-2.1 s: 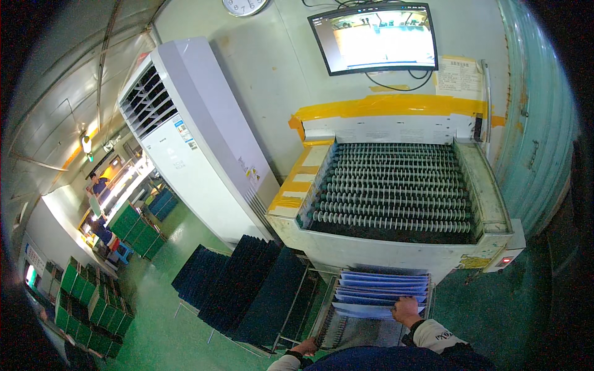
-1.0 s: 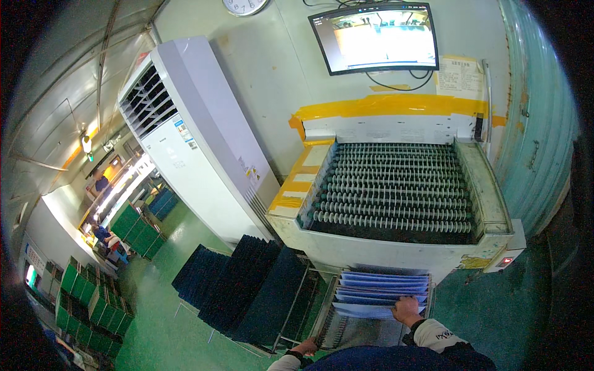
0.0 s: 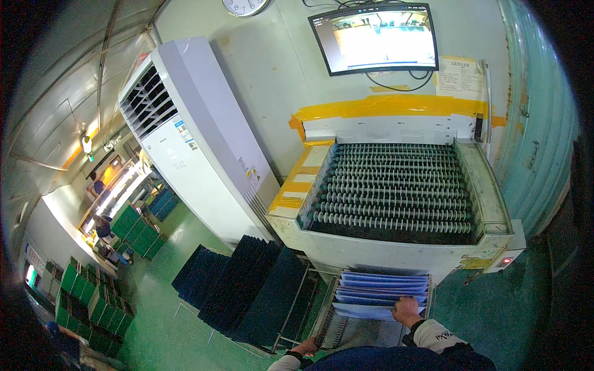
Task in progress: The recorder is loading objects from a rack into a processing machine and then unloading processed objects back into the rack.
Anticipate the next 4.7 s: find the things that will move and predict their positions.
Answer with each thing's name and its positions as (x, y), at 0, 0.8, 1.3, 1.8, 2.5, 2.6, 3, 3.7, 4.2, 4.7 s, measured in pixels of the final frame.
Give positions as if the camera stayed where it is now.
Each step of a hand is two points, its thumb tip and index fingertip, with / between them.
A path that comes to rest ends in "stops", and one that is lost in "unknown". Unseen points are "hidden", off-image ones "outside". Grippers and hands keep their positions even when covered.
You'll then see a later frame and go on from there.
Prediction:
left hand: (315, 348)/(318, 344) (314, 350)/(315, 344) (317, 348)/(319, 345) (316, 346)/(317, 342) (320, 348)/(323, 339) (323, 347)/(325, 339) (327, 343)/(325, 337) (326, 344)/(326, 339) stops

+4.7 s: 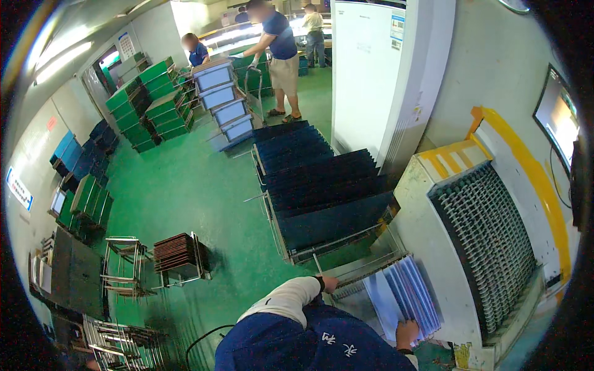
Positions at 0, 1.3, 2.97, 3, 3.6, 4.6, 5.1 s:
left hand: (330, 291)/(336, 285) (327, 293)/(325, 289) stops

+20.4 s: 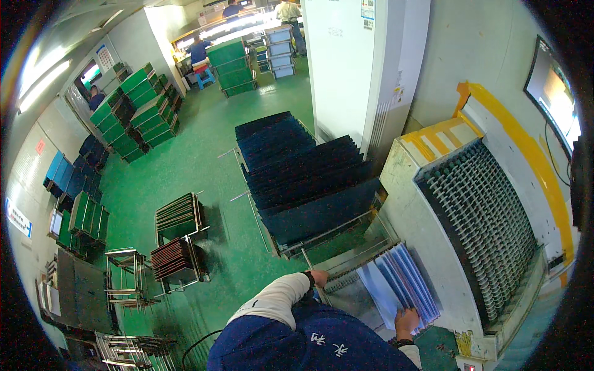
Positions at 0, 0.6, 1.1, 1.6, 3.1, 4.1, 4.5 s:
left hand: (318, 284)/(321, 283) (325, 286)/(326, 283) (326, 285)/(326, 282) (324, 285)/(323, 284) (307, 279)/(313, 272) (314, 273)/(314, 269) (322, 278)/(319, 277)
right hand: (400, 310)/(405, 312) (402, 308)/(408, 310) (401, 308)/(409, 309) (401, 308)/(409, 310) (391, 315)/(391, 315) (389, 313)/(389, 313) (391, 317)/(395, 315)

